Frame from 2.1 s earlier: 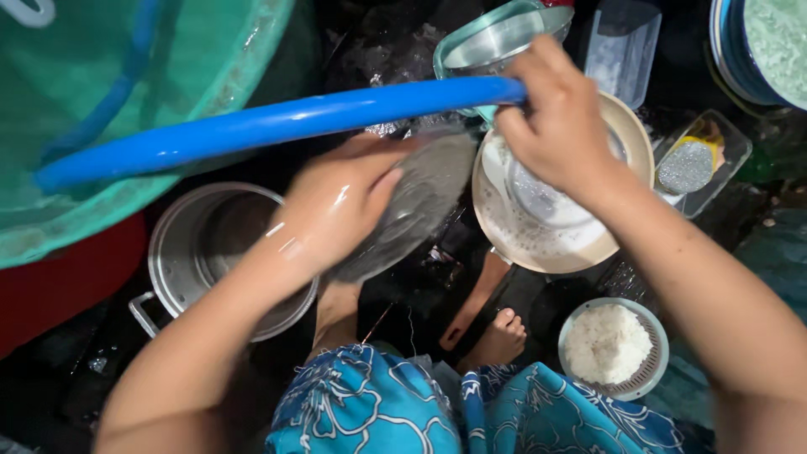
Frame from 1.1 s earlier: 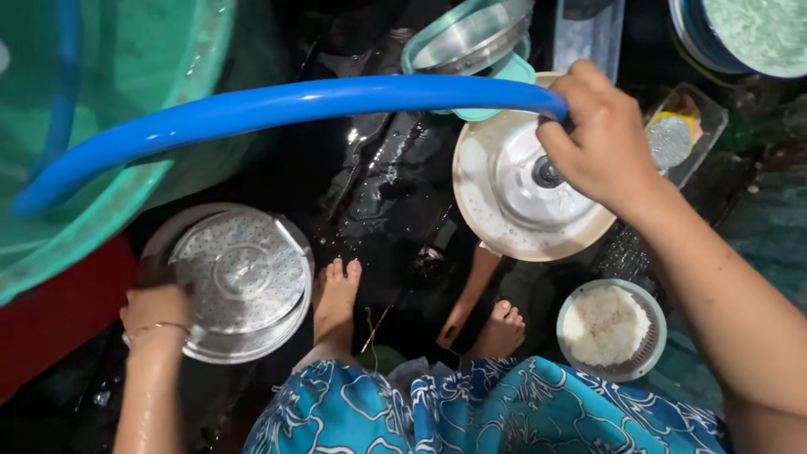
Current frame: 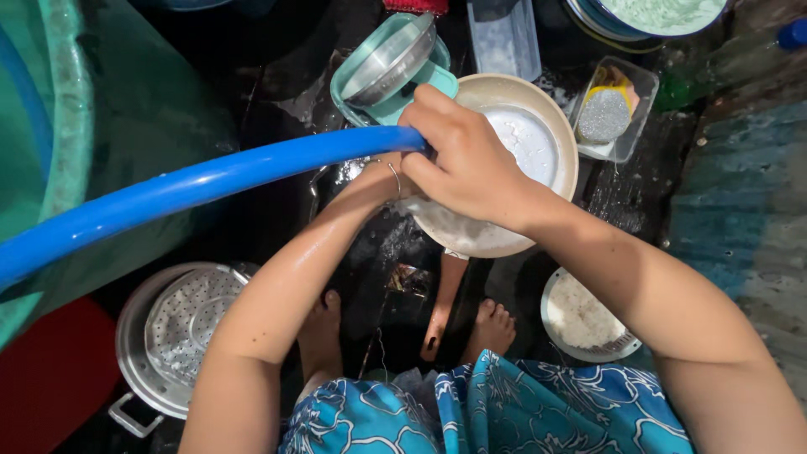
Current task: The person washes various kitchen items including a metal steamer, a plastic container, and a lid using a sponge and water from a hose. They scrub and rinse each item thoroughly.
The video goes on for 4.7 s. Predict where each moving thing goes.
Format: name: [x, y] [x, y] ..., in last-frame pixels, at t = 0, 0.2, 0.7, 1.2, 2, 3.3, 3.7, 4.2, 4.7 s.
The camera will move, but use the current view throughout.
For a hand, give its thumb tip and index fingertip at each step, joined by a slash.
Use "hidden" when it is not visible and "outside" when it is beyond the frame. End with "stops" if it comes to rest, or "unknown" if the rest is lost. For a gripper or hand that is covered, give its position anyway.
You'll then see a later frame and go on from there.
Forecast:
blue water hose: [208, 180] [211, 182] [199, 192] [215, 160] [251, 164] [196, 222] [188, 212] [167, 131] [210, 180]
white rice paddle: hidden hidden hidden [148, 354] [188, 309] stops
metal pot lid with black knob: [388, 61] [388, 61] [388, 61] [388, 61] [388, 61] [375, 88] [363, 101] [372, 146] [379, 164]
left hand: [441, 157]/[442, 143] [455, 168]/[454, 153] [446, 201]/[461, 184] [170, 354]/[171, 313] [481, 185]/[513, 161] [338, 72]/[342, 80] [328, 103]/[326, 101] [372, 196]/[372, 194] [371, 213]/[373, 209]
right hand: [413, 156]/[410, 143] [418, 159]/[415, 143] [420, 172]/[416, 157] [480, 126]/[483, 118] [517, 121]/[517, 117] [393, 78]/[391, 70] [388, 92]/[387, 95] [418, 124]/[413, 120] [407, 79]/[403, 78]

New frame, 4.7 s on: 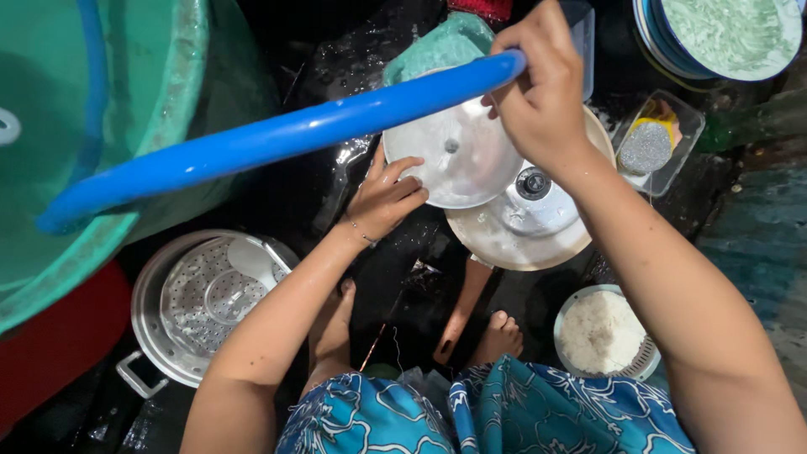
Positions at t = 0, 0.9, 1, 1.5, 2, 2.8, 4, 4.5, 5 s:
blue water hose: [284, 136] [254, 191] [255, 191] [275, 125] [268, 112] [286, 171] [189, 108] [198, 142] [166, 197]
metal pot lid with black knob: [451, 146] [452, 173] [448, 177] [298, 247] [225, 302] [220, 296] stops
teal plastic lid: [439, 53] [439, 53] [439, 53] [439, 53] [439, 53] [452, 76] [391, 130] [397, 147] [371, 159]
left hand: [417, 198]/[420, 194] [464, 146]/[457, 143] [454, 131]/[451, 125] [223, 181]/[230, 174] [148, 282]/[154, 297] [478, 144]/[477, 132] [341, 114]/[352, 112] [334, 124]/[347, 124] [361, 130]/[353, 121]
right hand: [497, 65]/[495, 63] [454, 131]/[461, 126] [463, 134]/[469, 126] [512, 122]/[514, 109] [521, 123]/[523, 108] [499, 87]/[501, 75] [383, 48]/[376, 32] [398, 49]/[397, 39] [377, 123]/[370, 113]

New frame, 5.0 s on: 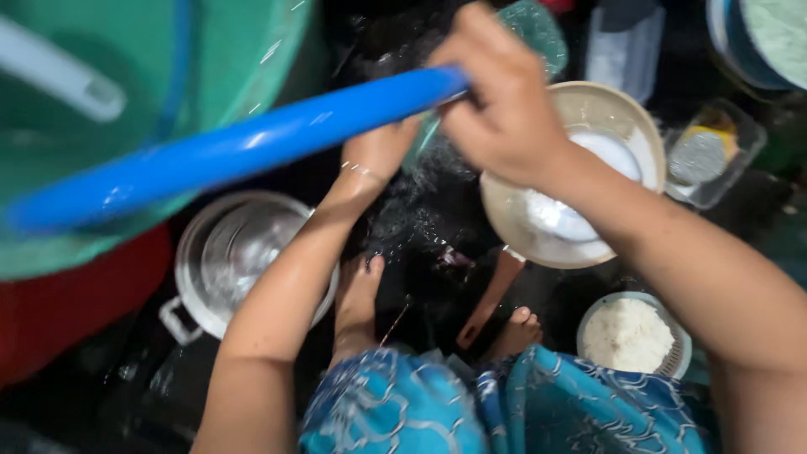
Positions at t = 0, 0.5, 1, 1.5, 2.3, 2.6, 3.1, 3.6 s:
blue water hose: [246, 143] [318, 32] [331, 82] [327, 88] [204, 12] [207, 23] [239, 1] [272, 17]
teal plastic lid: [422, 139] [207, 244] [265, 231] stops
clear teal plastic container: [530, 38] [530, 38] [530, 38] [504, 66] [432, 171] [411, 237] outside [195, 340]
left hand: [419, 107]/[412, 98] [181, 305]/[163, 313] [444, 149]/[454, 134] [476, 133]/[476, 129] [366, 104]/[374, 124] [389, 150]/[390, 150] [413, 258]/[399, 246] [167, 261]/[194, 261]
right hand: [456, 97]/[453, 86] [549, 18]/[548, 6] [544, 47]/[547, 34] [531, 58]/[534, 50] [446, 68]/[446, 62] [444, 86]/[443, 81] [434, 117]/[435, 114] [501, 32]/[506, 42]

